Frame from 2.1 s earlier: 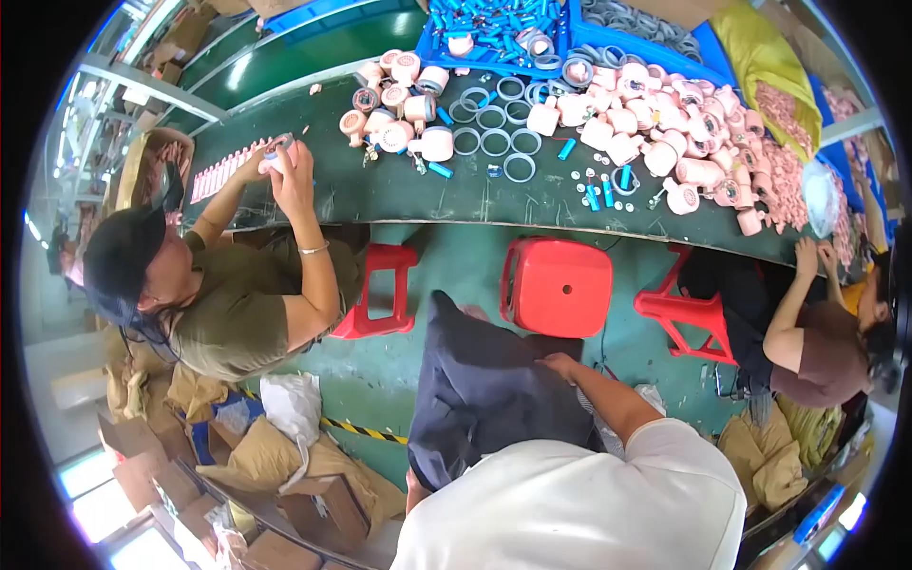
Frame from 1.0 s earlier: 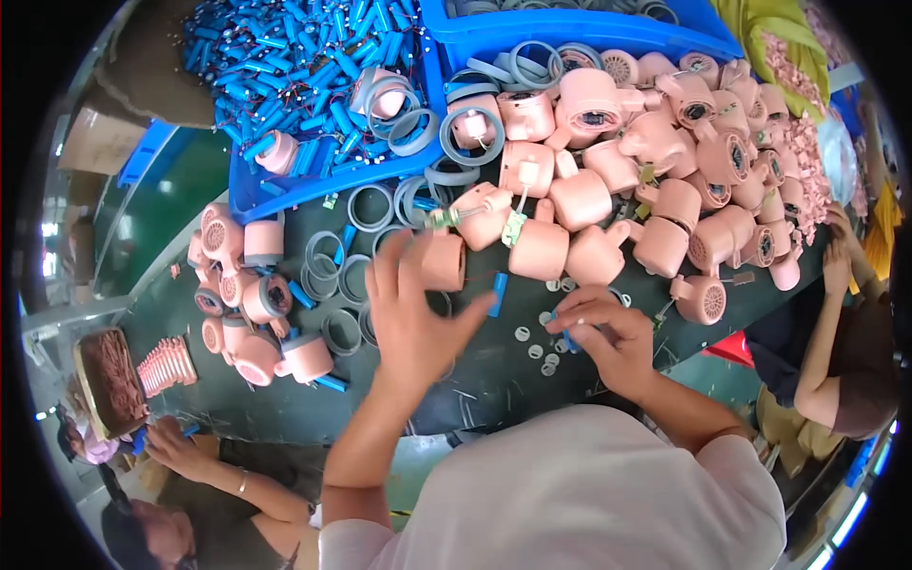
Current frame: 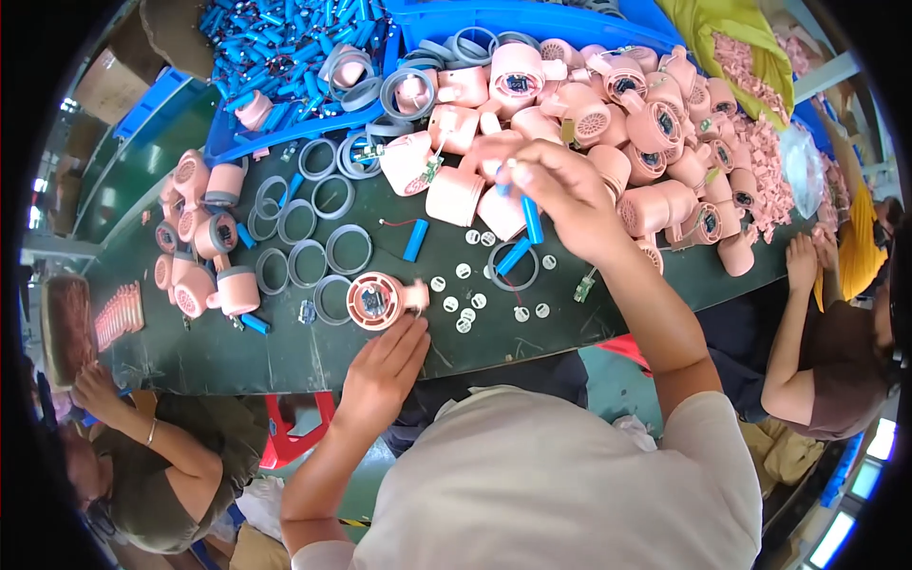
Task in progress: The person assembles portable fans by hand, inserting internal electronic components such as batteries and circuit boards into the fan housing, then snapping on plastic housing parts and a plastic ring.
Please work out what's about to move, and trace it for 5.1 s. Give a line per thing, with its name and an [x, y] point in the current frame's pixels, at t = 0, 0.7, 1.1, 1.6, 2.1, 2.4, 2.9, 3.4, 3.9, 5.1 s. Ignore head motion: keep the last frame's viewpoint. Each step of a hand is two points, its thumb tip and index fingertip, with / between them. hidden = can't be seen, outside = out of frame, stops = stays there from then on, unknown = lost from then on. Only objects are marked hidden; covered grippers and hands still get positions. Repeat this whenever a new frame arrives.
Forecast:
pink fan housing: [378, 301] [371, 261] [381, 277] [362, 267] [357, 272] [360, 273] [362, 276] [366, 292] [360, 295] [354, 324]
gray plastic ring: [349, 249] [349, 249] [349, 249] [349, 249] [349, 249] [349, 249] [349, 249] [349, 249] [349, 201] [379, 343]
gray plastic ring: [335, 299] [335, 299] [335, 299] [335, 299] [319, 309] [299, 286] stops
blue battery: [532, 218] [467, 245] [452, 281] hidden hidden hidden hidden [418, 327] hidden hidden
left hand: [410, 369]/[422, 340] [424, 307]/[421, 280] [444, 284]/[438, 275] [407, 321]/[363, 304] [396, 322]/[387, 310] [392, 324]/[384, 309] [393, 326]/[388, 312] [384, 349]/[378, 336] [392, 313]/[340, 274] [422, 367]/[375, 306]
right hand: [526, 166]/[505, 169] [508, 184]/[460, 175] [455, 241]/[438, 257] [489, 274]/[476, 264] [410, 300]/[400, 291] [405, 311]/[395, 302] [415, 323]/[402, 309] [414, 289]/[393, 280] [372, 201]/[342, 182] [361, 324]/[365, 288]

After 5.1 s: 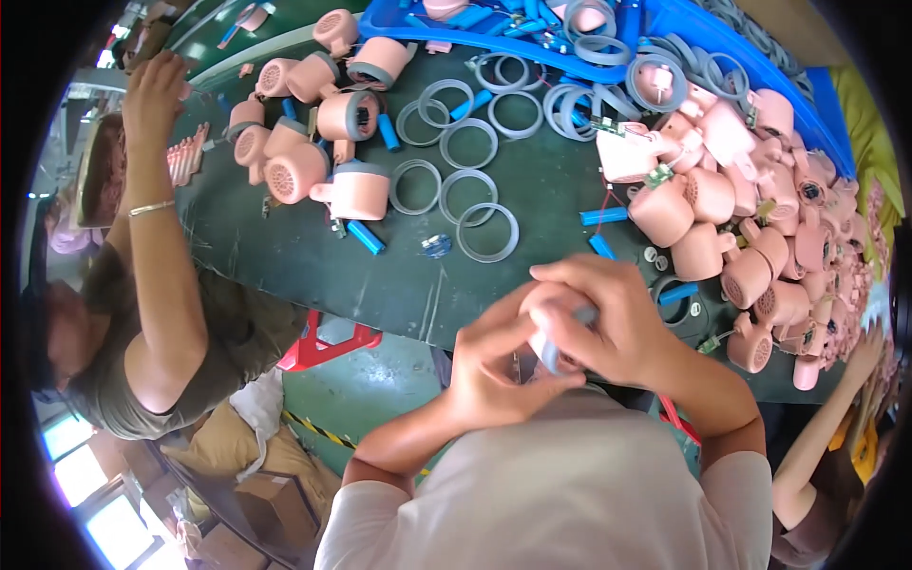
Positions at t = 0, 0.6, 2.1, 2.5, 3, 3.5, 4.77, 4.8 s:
pink fan housing: [551, 316] [285, 158] stops
pink fan housing: [627, 151] [627, 151] [579, 294] [546, 286] [578, 262] [565, 296] [535, 298] [531, 286]
gray plastic ring: [559, 342] [292, 149] stops
gray plastic ring: [487, 232] [520, 197] [617, 225] [683, 223] [644, 294] [601, 345] [542, 302] [541, 290]
left hand: [571, 371]/[560, 295] [290, 164]/[249, 142] [565, 312]/[565, 256] [524, 301]/[520, 247] [581, 339]/[546, 209] [586, 374]/[552, 251] [552, 332]/[526, 261] [549, 321]/[524, 251]
right hand: [542, 311]/[546, 265] [514, 281]/[500, 233] [624, 214]/[627, 179] [666, 202]/[636, 199] [624, 277]/[617, 248] [588, 339]/[585, 325] [586, 222]/[613, 213] [594, 218]/[621, 210]

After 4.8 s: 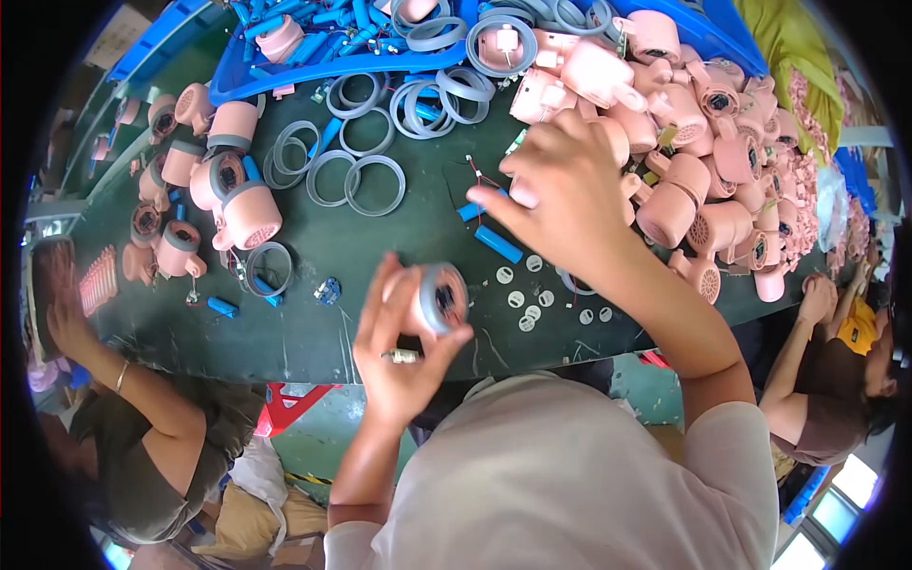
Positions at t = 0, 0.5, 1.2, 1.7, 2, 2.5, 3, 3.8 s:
pink fan housing: [429, 301] [398, 264] [396, 247] [375, 238] [364, 239] [363, 240] [347, 226] [293, 117]
gray plastic ring: [443, 299] [421, 257] [412, 234] [392, 226] [376, 221] [376, 225] [363, 214] [297, 133]
blue battery: [499, 244] [552, 276] hidden hidden hidden hidden hidden [327, 138]
blue battery: [473, 209] [473, 209] [473, 209] [473, 209] [473, 209] [473, 209] [473, 209] [582, 220]
left hand: [464, 326]/[415, 266] [456, 326]/[436, 293] [441, 292]/[444, 264] [414, 278]/[410, 249] [411, 273]/[407, 251] [404, 275]/[397, 246] [355, 260]/[357, 239] [503, 173]/[504, 153]
right hand: [475, 210]/[504, 192] [525, 238]/[506, 230] [463, 285]/[458, 276] [432, 271]/[417, 262] [432, 271]/[420, 261] [421, 269]/[413, 255] [397, 289]/[370, 246] [588, 205]/[588, 149]

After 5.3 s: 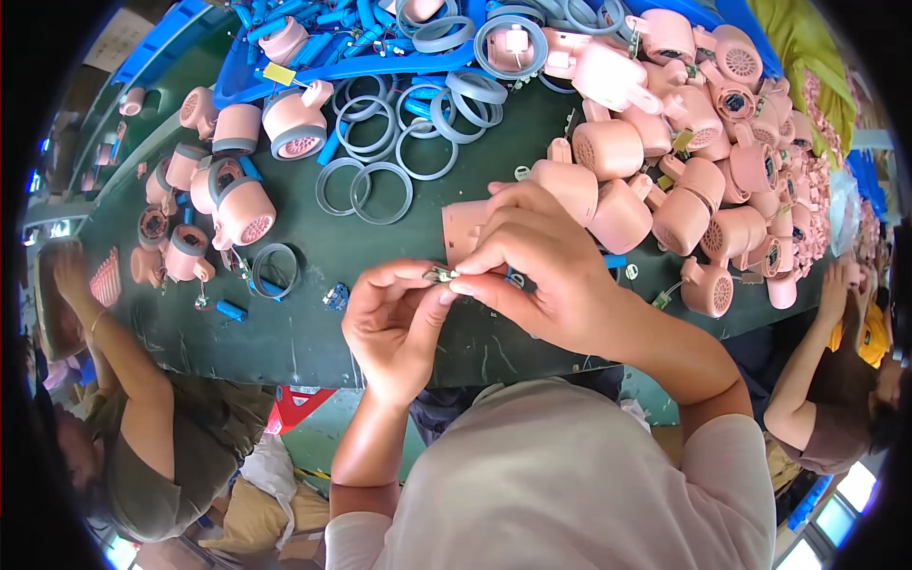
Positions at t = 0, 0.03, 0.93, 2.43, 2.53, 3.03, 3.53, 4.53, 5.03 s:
pink fan housing: [467, 231] [467, 230] [459, 203] [445, 253] [439, 260] [432, 278] [440, 314] hidden hidden
pink fan housing: [564, 188] [564, 188] [564, 188] [564, 188] [564, 188] [564, 188] [564, 188] [372, 259] [398, 251]
gray plastic ring: [382, 192] [382, 192] [382, 192] [445, 249] [439, 273] [436, 311] [428, 319] hidden hidden
gray plastic ring: hidden hidden hidden hidden hidden hidden hidden [454, 147] [481, 178]
left hand: [442, 287]/[436, 263] [441, 286]/[434, 262] [352, 309]/[351, 288] [483, 332]/[402, 210] [487, 334]/[398, 205] [493, 368]/[383, 210] [468, 355]/[410, 262] [429, 284]/[344, 210] [451, 287]/[363, 197]
right hand: [467, 283]/[475, 267] [464, 284]/[472, 268] [489, 165]/[463, 156] [454, 224]/[432, 177] [447, 256]/[421, 205] [450, 305]/[434, 230] [393, 279]/[405, 276] [512, 113]/[473, 145] [541, 159]/[482, 156]

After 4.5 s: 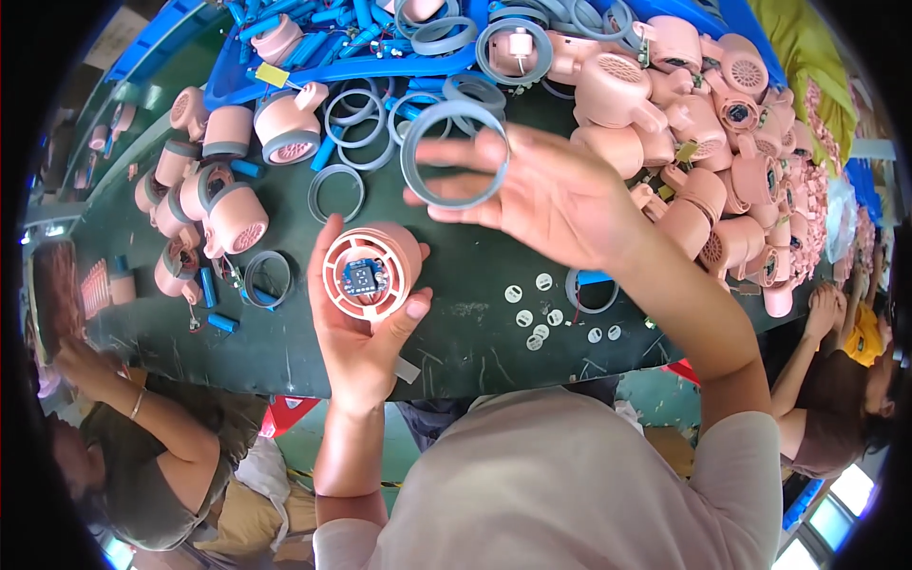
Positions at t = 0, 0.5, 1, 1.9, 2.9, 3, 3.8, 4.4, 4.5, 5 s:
pink fan housing: [369, 271] [398, 263] [431, 270] hidden [401, 211] [401, 211] [418, 211] [418, 211] [420, 210] [251, 281]
gray plastic ring: [455, 155] [482, 189] [492, 285] [469, 318] [400, 210] [400, 210] [418, 212] [417, 211] [419, 210] [242, 286]
blue battery: [594, 276] [594, 276] [594, 276] [594, 276] [594, 276] [594, 276] hidden hidden hidden [197, 280]
left hand: [428, 297]/[339, 219] [451, 302]/[359, 206] [506, 349]/[394, 208] [509, 404]/[467, 290] [429, 339]/[374, 270] [425, 333]/[393, 282] [432, 285]/[424, 266] [441, 283]/[439, 266] [434, 279]/[434, 263] [193, 279]/[172, 262]
right hand: [519, 122]/[478, 157] [548, 173]/[486, 168] [476, 285]/[448, 229] [447, 361]/[435, 350] [635, 309]/[632, 292] [618, 331]/[614, 320] [458, 276]/[455, 261] [464, 277]/[459, 263] [466, 286]/[445, 269] [363, 268]/[331, 230]

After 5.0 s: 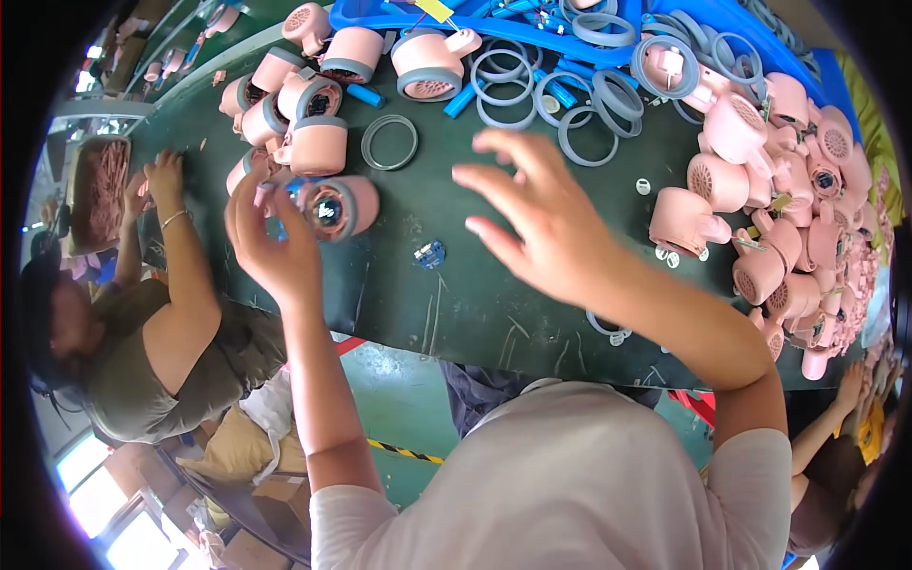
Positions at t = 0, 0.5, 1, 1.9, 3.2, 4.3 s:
pink fan housing: [683, 221] [683, 221] [683, 221] [563, 187] [599, 259] [591, 275]
gray plastic ring: [610, 316] [610, 316] [610, 316] [610, 316] [609, 276] hidden
small blue circuit board: [429, 255] [496, 197] [541, 195] [610, 209] stops
left hand: [280, 188]/[261, 165] [278, 137]/[272, 106] [288, 82]/[288, 43] [581, 225]/[495, 125] [593, 361]/[567, 217] [584, 375]/[588, 278]
right hand: [480, 224]/[465, 176] [507, 231]/[489, 206] [562, 235]/[548, 208] [635, 263]/[638, 223] [620, 342]/[608, 323] [625, 370]/[613, 349]

